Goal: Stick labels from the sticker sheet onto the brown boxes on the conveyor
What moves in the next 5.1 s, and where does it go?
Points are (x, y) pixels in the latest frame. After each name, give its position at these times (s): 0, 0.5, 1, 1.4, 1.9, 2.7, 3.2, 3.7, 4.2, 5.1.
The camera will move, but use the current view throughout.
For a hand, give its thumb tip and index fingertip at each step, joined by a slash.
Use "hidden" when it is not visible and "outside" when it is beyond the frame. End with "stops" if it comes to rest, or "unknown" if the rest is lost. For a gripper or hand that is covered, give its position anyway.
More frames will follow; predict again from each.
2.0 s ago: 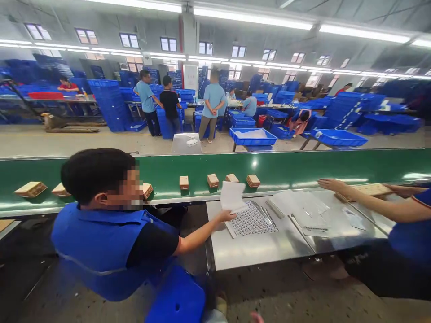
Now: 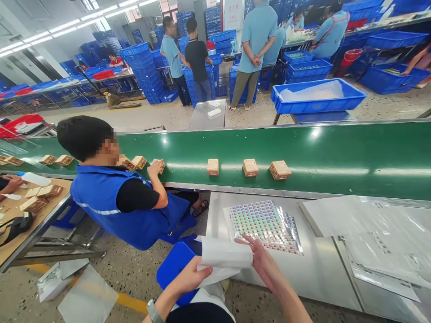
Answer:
white plastic sleeve: (224, 258) (228, 262) (230, 272) (236, 264) (356, 223) (347, 226) (347, 226) (347, 226) hidden hidden
holographic sticker sheet: (259, 224) (259, 224) (259, 224) (259, 224) (259, 224) (258, 219) (254, 221) (227, 236) (64, 221) (149, 131)
left hand: (215, 270)/(217, 262) (213, 258)/(217, 261) (220, 265)/(222, 259) (216, 265)/(218, 259) (191, 265)/(191, 267) (156, 273)/(159, 270) unknown
right hand: (253, 239)/(242, 234) (260, 238)/(260, 229) (249, 240)/(245, 236) (251, 237)/(250, 231) (403, 238)/(425, 240) (252, 224)/(256, 222) (268, 234)/(275, 235) (251, 238)/(269, 239) (145, 208)/(147, 192) (187, 165)/(193, 172)

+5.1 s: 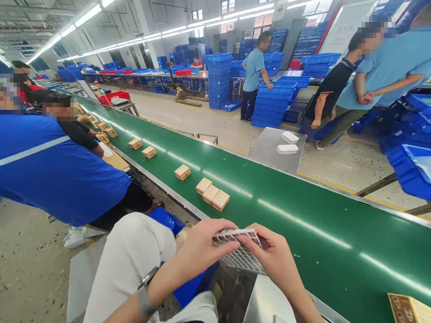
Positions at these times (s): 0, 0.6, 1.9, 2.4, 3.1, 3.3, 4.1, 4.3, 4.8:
holographic sticker sheet: (239, 251) (237, 285) (209, 193) (209, 192) (209, 188) (205, 190) (199, 185) (197, 184) (193, 178)
left hand: (236, 245)/(238, 234) (241, 251)/(242, 260) (220, 217)/(217, 217) (218, 207)/(216, 210) (209, 199)/(206, 199) (205, 201)/(202, 201) (202, 200)/(200, 201) (199, 192)/(197, 193) (195, 186)/(193, 187)
right hand: (240, 235)/(242, 245) (260, 258)/(254, 255) (237, 201)/(236, 205) (241, 200)/(248, 203) (214, 198)/(213, 196) (224, 196)/(225, 199) (224, 192)/(229, 197) (203, 188)/(206, 185) (198, 187)/(197, 184)

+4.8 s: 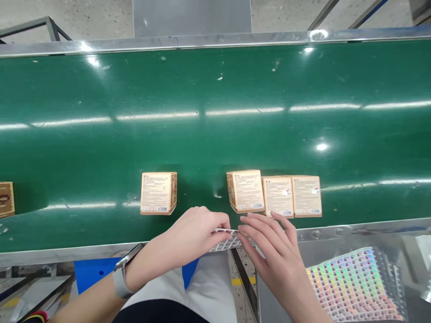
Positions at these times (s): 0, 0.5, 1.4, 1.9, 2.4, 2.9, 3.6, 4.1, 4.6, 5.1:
holographic sticker sheet: (226, 240) (214, 244) (191, 255) (115, 281) (98, 256) (94, 258) (72, 265) outside outside outside
small holographic label: hidden (259, 212) (256, 186) (255, 193) (255, 193) (255, 193) (255, 193) hidden hidden hidden
small holographic label: hidden hidden hidden hidden hidden (153, 199) (112, 207) hidden hidden hidden
left hand: (229, 233)/(225, 240) (226, 227)/(221, 232) (217, 241)/(208, 243) (137, 267)/(134, 266) (113, 243)/(107, 251) (115, 233)/(106, 245) (78, 253)/(82, 254) outside outside outside
right hand: (245, 234)/(239, 230) (257, 218)/(257, 217) (254, 181)/(271, 177) (145, 262)/(140, 262) (117, 249)/(110, 252) (148, 198)/(158, 198) (103, 213)/(125, 198) unknown

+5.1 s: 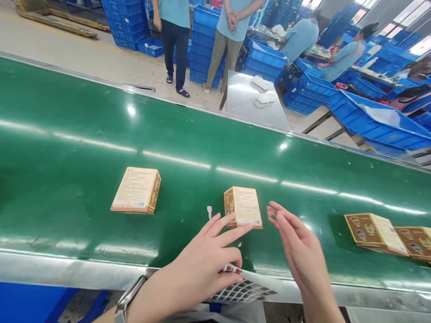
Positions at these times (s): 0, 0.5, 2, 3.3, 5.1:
holographic sticker sheet: (239, 287) (229, 277) (22, 305) (45, 295) hidden
small holographic label: (271, 214) (254, 200) (182, 215) (182, 215) hidden
small holographic label: hidden hidden (109, 226) (140, 200) hidden
left hand: (241, 278)/(235, 276) (234, 254)/(231, 254) (61, 267)/(55, 266) (81, 259)/(75, 266) unknown
right hand: (276, 219)/(271, 218) (258, 198)/(255, 202) (91, 227)/(102, 226) (119, 192)/(138, 197) unknown

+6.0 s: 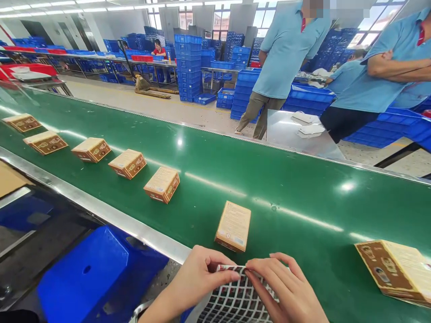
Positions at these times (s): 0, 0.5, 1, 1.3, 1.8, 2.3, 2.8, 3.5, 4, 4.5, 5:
holographic sticker sheet: (234, 298) (245, 297) (283, 317) (285, 315) (286, 312) (300, 313) (318, 314) (259, 294) (279, 290) (295, 297) (281, 295)
small holographic label: hidden hidden (359, 316) (339, 279) (318, 240) (332, 245) (386, 262) (386, 262) (386, 262) (386, 262) hidden
small holographic label: hidden hidden hidden hidden hidden hidden hidden (278, 215) (276, 213) outside outside
left hand: (240, 275)/(240, 280) (236, 265)/(220, 291) (291, 301)/(272, 310) outside outside/(293, 321) outside (301, 285)/(288, 309) (253, 256)/(250, 273) (270, 268)/(271, 283) (287, 273)/(288, 286) (269, 269)/(271, 286)
right hand: (255, 274)/(247, 272) (262, 277)/(256, 281) (329, 299)/(327, 300) (285, 230)/(280, 206) (319, 244)/(308, 246) (328, 249)/(324, 254) (350, 300)/(336, 282) (283, 219)/(274, 215) (282, 216)/(277, 217) (311, 222)/(315, 217) (282, 269)/(275, 265)

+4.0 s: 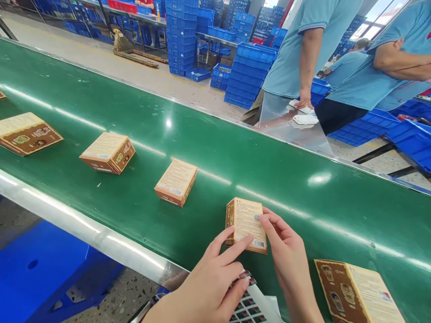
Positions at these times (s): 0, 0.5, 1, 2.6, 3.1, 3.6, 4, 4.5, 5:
holographic sticker sheet: (249, 305) (265, 316) (250, 317) hidden hidden hidden outside outside (255, 316)
small holographic label: (257, 217) outside outside outside outside outside outside hidden hidden
left hand: (242, 278)/(240, 294) (260, 287)/(259, 300) (241, 283)/(240, 301) outside outside/(257, 309) outside (243, 295)/(220, 320) (252, 320)/(228, 319) (249, 291)/(238, 298)
right hand: (263, 216)/(256, 216) (294, 225)/(297, 218) (255, 283)/(248, 279) unknown

